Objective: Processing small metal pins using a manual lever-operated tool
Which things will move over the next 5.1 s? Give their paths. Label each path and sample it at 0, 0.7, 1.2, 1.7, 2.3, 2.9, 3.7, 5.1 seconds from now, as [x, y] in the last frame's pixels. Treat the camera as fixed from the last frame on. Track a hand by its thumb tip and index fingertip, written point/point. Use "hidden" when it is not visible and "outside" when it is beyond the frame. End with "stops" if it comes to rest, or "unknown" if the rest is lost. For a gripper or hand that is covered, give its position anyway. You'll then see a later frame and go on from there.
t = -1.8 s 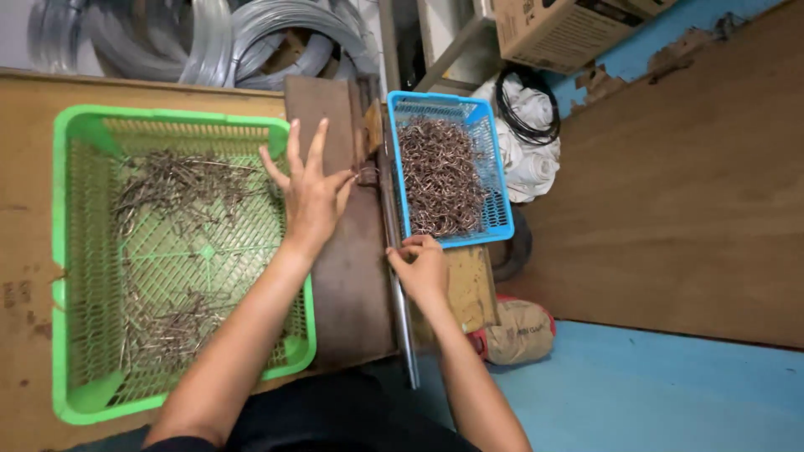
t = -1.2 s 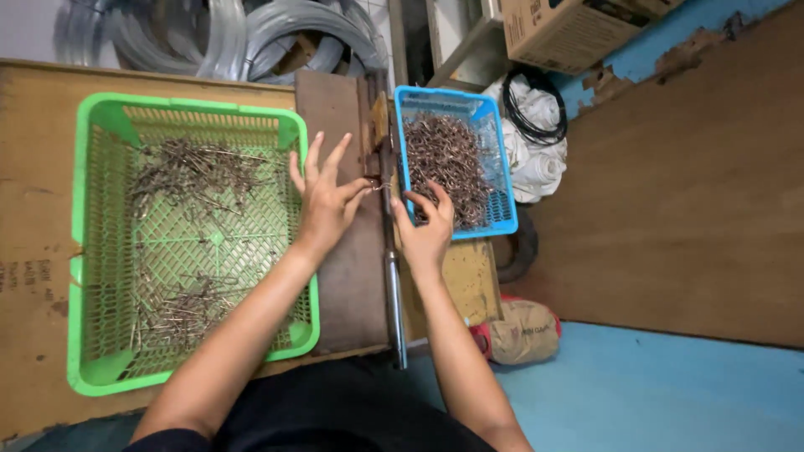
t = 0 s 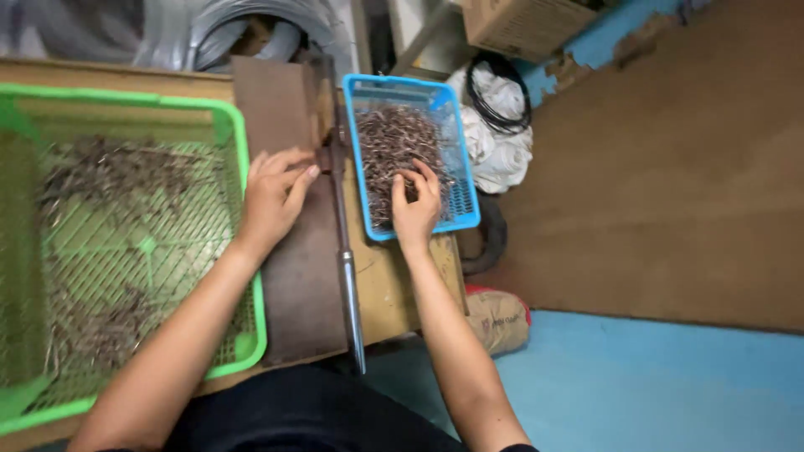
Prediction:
small metal pins: hidden hidden hidden [176, 262] [255, 215] [294, 161] [299, 159] [305, 146]
left hand: [317, 174]/[319, 180] [187, 328]/[184, 306] [149, 283]/[148, 274] [149, 264]/[145, 246] [235, 226]/[232, 213] [269, 167]/[268, 160] [278, 166]/[277, 158] [283, 147]/[282, 146]
right hand: [397, 178]/[398, 173] [218, 296]/[218, 292] [191, 279]/[185, 276] [208, 257]/[203, 250] [284, 211]/[275, 205] [348, 244]/[355, 241] [346, 241]/[349, 243] [344, 240]/[346, 244]

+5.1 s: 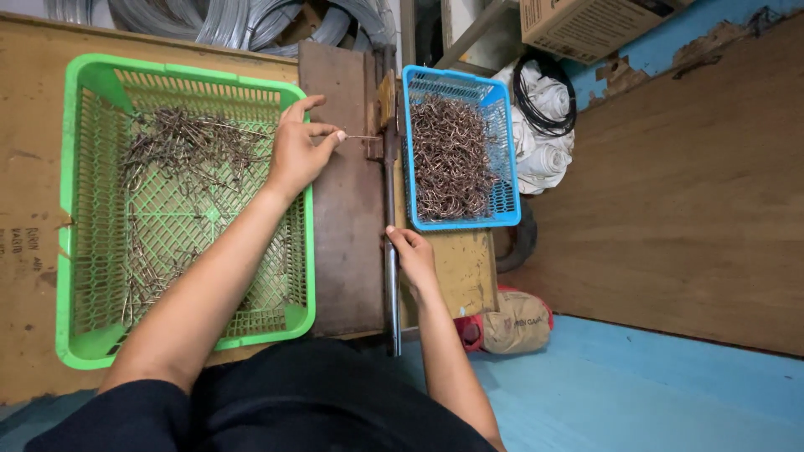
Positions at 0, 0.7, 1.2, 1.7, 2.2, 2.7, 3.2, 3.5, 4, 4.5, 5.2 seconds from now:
steel lever handle: [391, 244] [391, 240] [391, 240] [391, 240] [392, 238] [412, 229] [411, 230] [408, 230] [406, 231] [403, 234] [409, 233]
small metal pins: [362, 137] [383, 161] [384, 159] [380, 151] [361, 115] [358, 121] [361, 115] [359, 114] [370, 122] [368, 123] [380, 126]
left hand: [342, 136]/[341, 134] [368, 160]/[368, 152] [368, 156]/[369, 149] [363, 149]/[362, 144] [346, 115]/[345, 111] [347, 115]/[346, 110] [348, 112]/[345, 110] [346, 112]/[345, 112] [356, 118]/[356, 113] [357, 114]/[342, 94] [375, 125]/[373, 123]
right hand: [386, 229]/[386, 233] [406, 156]/[391, 170] [401, 151]/[390, 171] [398, 153]/[390, 162] [391, 223]/[380, 234] [411, 214]/[395, 227] [411, 215]/[394, 223] stops

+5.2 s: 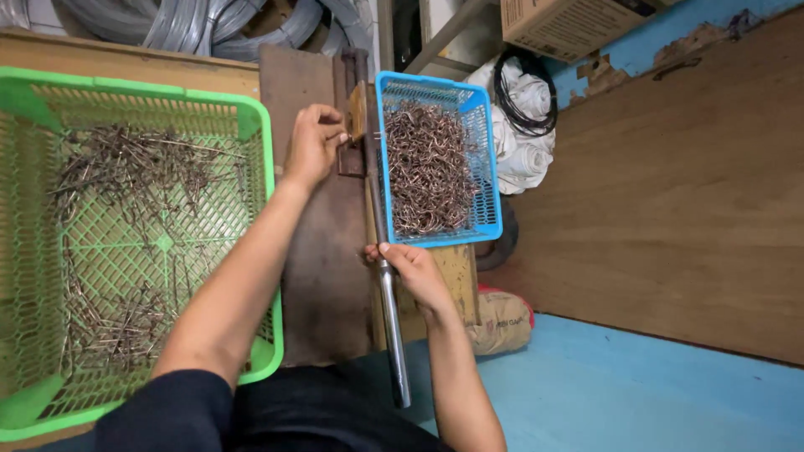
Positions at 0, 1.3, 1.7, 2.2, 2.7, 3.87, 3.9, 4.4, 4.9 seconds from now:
steel lever handle: [384, 266] [373, 269] [368, 267] [367, 274] [367, 265] [392, 274] [394, 272] [409, 257] [400, 268]
small metal pins: [353, 138] [365, 140] [365, 139] [365, 139] [356, 141] [355, 144] [354, 143] [353, 148] [349, 171]
left hand: [347, 137]/[345, 136] [348, 141]/[345, 140] [348, 141]/[348, 138] [348, 143]/[350, 131] [344, 143]/[346, 139] [349, 143]/[348, 138] [349, 144]/[348, 139] [349, 148]/[348, 143] [347, 175]/[344, 170]
right hand: [380, 242]/[369, 251] [380, 255]/[348, 271] [377, 249]/[359, 294] [378, 249]/[356, 296] [372, 252]/[354, 294] [382, 252]/[395, 255] [384, 249]/[397, 252] [401, 242]/[405, 241] [392, 252]/[401, 251]

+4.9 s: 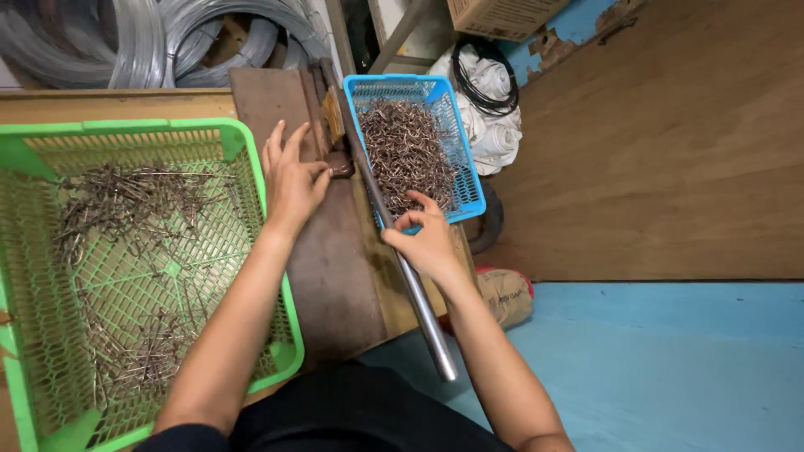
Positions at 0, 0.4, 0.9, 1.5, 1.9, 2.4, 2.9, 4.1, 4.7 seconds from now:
steel lever handle: [398, 249] [371, 259] stops
small metal pins: [334, 169] [331, 176] [375, 189] hidden hidden hidden hidden hidden hidden
small metal pins: hidden hidden hidden hidden hidden hidden hidden [221, 193] [332, 200]
left hand: [333, 173]/[329, 170] [319, 181]/[315, 177] [370, 191]/[368, 189] [459, 149]/[456, 115] [415, 145]/[416, 133] [210, 226]/[206, 218] [169, 264]/[157, 246] [202, 218]/[190, 202] [312, 213]/[315, 208]
right hand: [388, 234]/[396, 233] [363, 256]/[373, 247] [397, 196]/[408, 190] [476, 146]/[485, 141] [451, 150]/[462, 141] [229, 219]/[218, 210] [198, 233]/[191, 218] [254, 178]/[252, 183] [352, 193]/[344, 197]

